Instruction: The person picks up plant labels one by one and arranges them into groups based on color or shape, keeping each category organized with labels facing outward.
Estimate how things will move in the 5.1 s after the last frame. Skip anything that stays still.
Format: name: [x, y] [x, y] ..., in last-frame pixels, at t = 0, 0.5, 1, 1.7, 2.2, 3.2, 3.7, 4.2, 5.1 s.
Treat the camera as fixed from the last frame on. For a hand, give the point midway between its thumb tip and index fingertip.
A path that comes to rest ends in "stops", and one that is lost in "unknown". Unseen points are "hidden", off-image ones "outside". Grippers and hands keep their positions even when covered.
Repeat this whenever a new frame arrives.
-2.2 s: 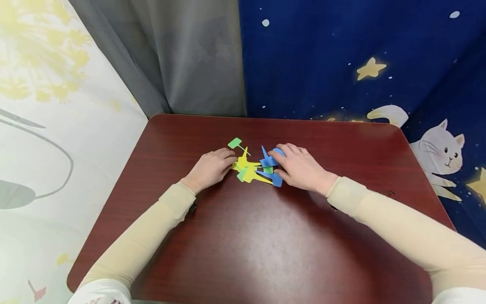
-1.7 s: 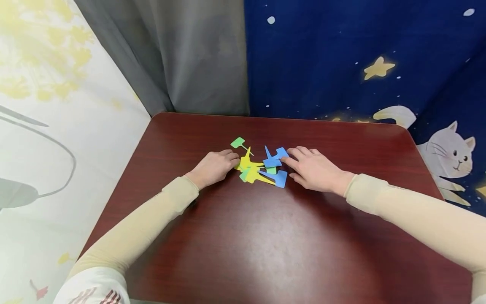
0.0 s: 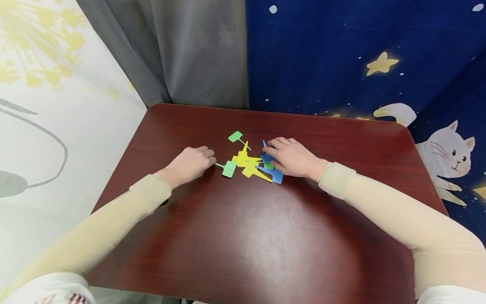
green plant label: [227, 169] [203, 170] [183, 168] [173, 170] [172, 171] stops
green plant label: [237, 138] [237, 138] [237, 138] [236, 137] [235, 137] [237, 133] [236, 119] [227, 128] [210, 165]
left hand: [204, 163] [178, 170] [160, 180] [158, 185] unknown
right hand: [263, 157] [252, 144] [242, 142] [240, 142] [237, 141] [240, 143] [238, 130] [232, 133] [212, 159]

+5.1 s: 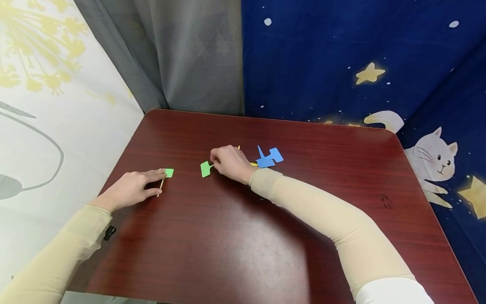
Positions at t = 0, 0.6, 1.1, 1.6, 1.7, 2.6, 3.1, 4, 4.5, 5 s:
green plant label: [207, 168] [196, 173] [191, 175] [185, 177] [184, 177] [180, 174] stops
right hand: [209, 162] [204, 176] [198, 184] [184, 194] [184, 191] [179, 185] [179, 183] unknown

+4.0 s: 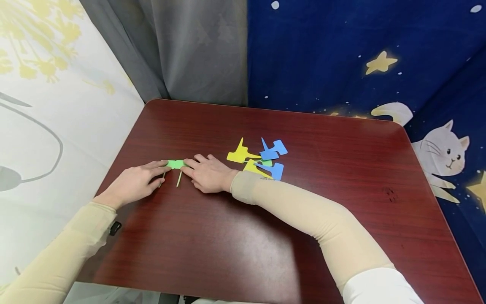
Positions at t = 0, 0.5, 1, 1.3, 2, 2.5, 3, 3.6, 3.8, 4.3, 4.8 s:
green plant label: [266, 163] [266, 163] hidden hidden hidden hidden hidden [248, 153] [238, 150] [218, 157] [198, 164]

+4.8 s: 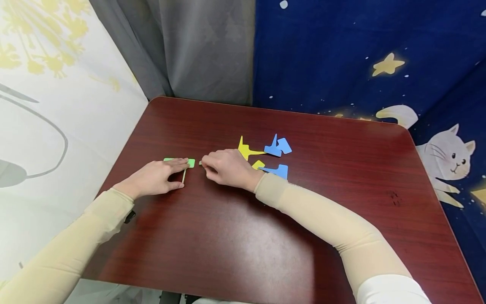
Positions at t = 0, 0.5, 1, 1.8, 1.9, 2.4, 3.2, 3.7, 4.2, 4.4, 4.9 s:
left hand: [181, 176] [181, 175] [181, 176] [181, 176] [181, 176] [181, 175] [186, 174] [196, 176] stops
right hand: [204, 168] [200, 178] [198, 175] [199, 175] [199, 175] [199, 175] [206, 167] [226, 158] [233, 157] [237, 157] [238, 157]

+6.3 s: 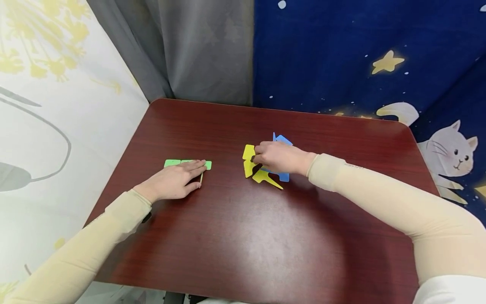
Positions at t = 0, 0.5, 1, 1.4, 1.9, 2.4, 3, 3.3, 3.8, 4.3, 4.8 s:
yellow plant label: [250, 168] [236, 169] [227, 174] [223, 173] [219, 170] [218, 169] [218, 169] stops
left hand: [198, 177] [198, 176] [198, 177] [199, 178] [197, 179] [198, 178] [199, 177] [206, 178] [214, 179] stops
right hand: [255, 165] [239, 171] [224, 177] [221, 176] [217, 173] [215, 172] [216, 169] [227, 157] [240, 153] stops

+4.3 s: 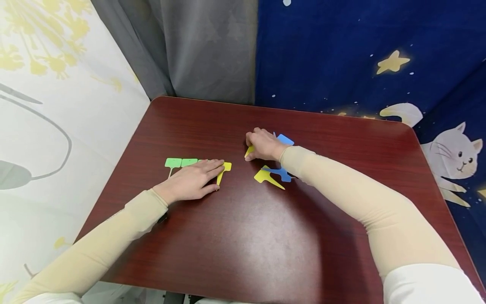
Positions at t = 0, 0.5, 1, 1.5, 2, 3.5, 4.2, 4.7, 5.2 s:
yellow plant label: [251, 151] [251, 151] [254, 152] [251, 150] [249, 156] [238, 170] stops
right hand: [243, 153] [243, 152] [246, 151] [246, 147] [244, 153] [235, 167] [235, 169] [235, 169] [245, 172]

